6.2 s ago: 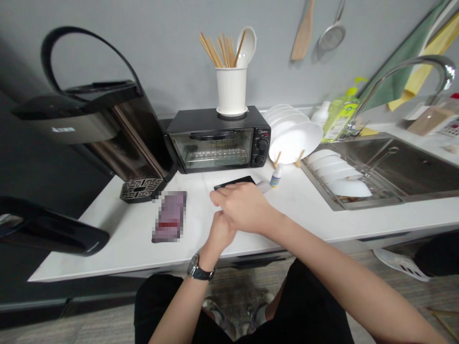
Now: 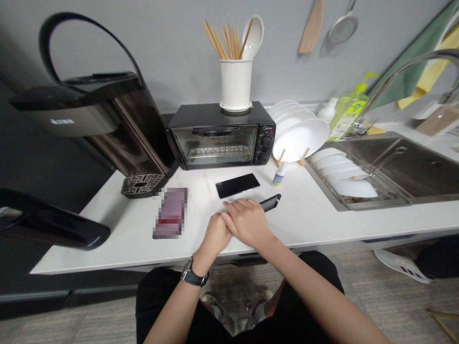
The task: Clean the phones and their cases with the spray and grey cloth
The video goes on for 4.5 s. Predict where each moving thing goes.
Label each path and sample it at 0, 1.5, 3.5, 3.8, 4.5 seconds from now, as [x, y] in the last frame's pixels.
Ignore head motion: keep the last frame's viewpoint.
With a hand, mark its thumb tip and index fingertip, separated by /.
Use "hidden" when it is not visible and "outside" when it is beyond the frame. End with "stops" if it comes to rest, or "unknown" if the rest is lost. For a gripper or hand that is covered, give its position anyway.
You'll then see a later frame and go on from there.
grey cloth: hidden [245, 206] [258, 206] [246, 201] hidden
dark phone case with camera cutout: [263, 205] hidden [245, 213] [259, 205] [263, 206]
right hand: [223, 212]/[227, 210] [214, 222]/[211, 207] [262, 192]/[258, 198] [214, 216]/[216, 210] [222, 217]/[222, 208]

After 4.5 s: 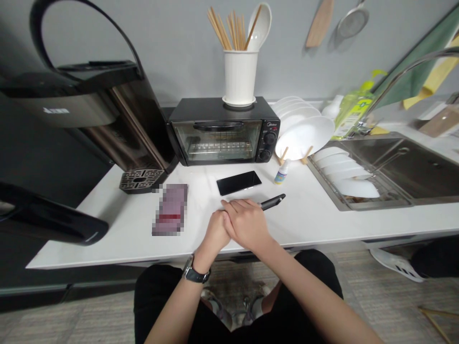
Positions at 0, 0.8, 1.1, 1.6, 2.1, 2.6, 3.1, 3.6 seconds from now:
grey cloth: hidden hidden [270, 202] [263, 205] [255, 208] [270, 198] [272, 195] [268, 199]
dark phone case with camera cutout: [264, 204] [269, 205] [252, 211] [268, 203] [264, 205] [246, 215] [248, 212] [251, 209]
right hand: [223, 214]/[223, 205] [225, 213]/[227, 204] [275, 188]/[269, 195] [231, 210]/[233, 207] [220, 214]/[222, 215] [256, 201]/[250, 203] [263, 198]/[254, 198] [276, 193]/[274, 207]

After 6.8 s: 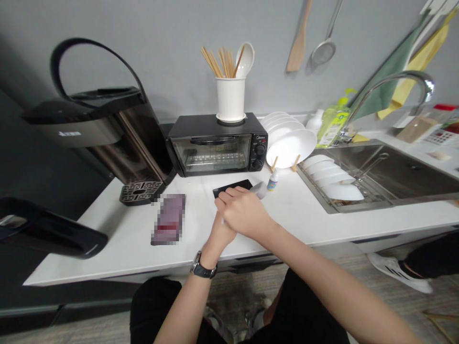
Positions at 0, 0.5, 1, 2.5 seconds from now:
grey cloth: [258, 190] [243, 198] [233, 214] [254, 191]
right hand: [222, 205]/[223, 209] [237, 199]/[245, 192] [228, 208]/[227, 203] [219, 212]/[218, 209]

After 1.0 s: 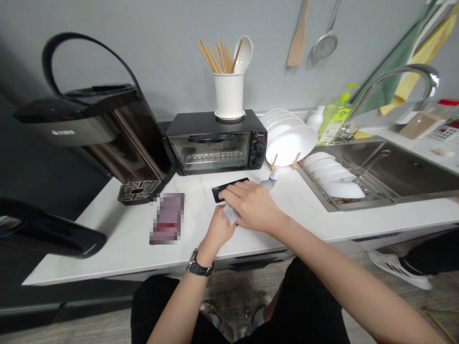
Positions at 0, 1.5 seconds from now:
grey cloth: [232, 212] [253, 189]
right hand: [227, 206]/[226, 201] [218, 210]/[216, 207]

